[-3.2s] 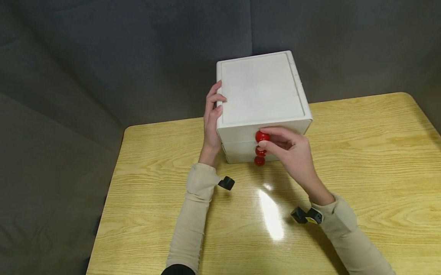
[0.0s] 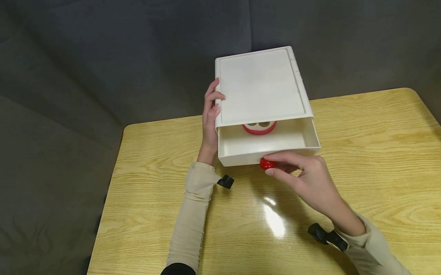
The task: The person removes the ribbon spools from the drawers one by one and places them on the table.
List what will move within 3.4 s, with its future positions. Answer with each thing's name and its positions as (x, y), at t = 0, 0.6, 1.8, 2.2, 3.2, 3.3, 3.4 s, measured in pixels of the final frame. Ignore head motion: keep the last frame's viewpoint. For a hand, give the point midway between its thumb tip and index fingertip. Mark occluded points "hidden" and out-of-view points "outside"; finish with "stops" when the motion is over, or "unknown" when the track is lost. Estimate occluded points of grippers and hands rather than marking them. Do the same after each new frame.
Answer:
white top drawer with red knob: (268, 157) (269, 162) (271, 172) (272, 175) stops
right hand: (264, 165) (265, 171) (268, 182) (267, 186) (294, 144) (290, 141) (286, 140)

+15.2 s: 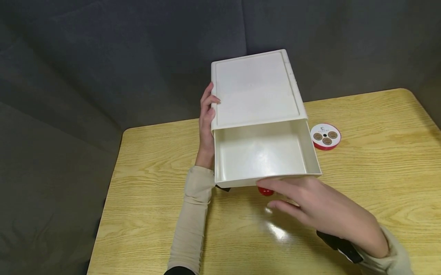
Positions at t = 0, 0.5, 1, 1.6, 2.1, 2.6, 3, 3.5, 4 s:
white top drawer with red knob: (267, 180) (266, 175) (263, 158) (261, 142) (260, 137) (260, 133) stops
left hand: (218, 108) (218, 108) (218, 108) (218, 108) (218, 108) (218, 109) (219, 108) (219, 119) (221, 119)
right hand: (261, 194) (262, 185) (257, 164) (257, 149) (255, 144) (255, 138) (256, 138) (255, 139) (264, 142)

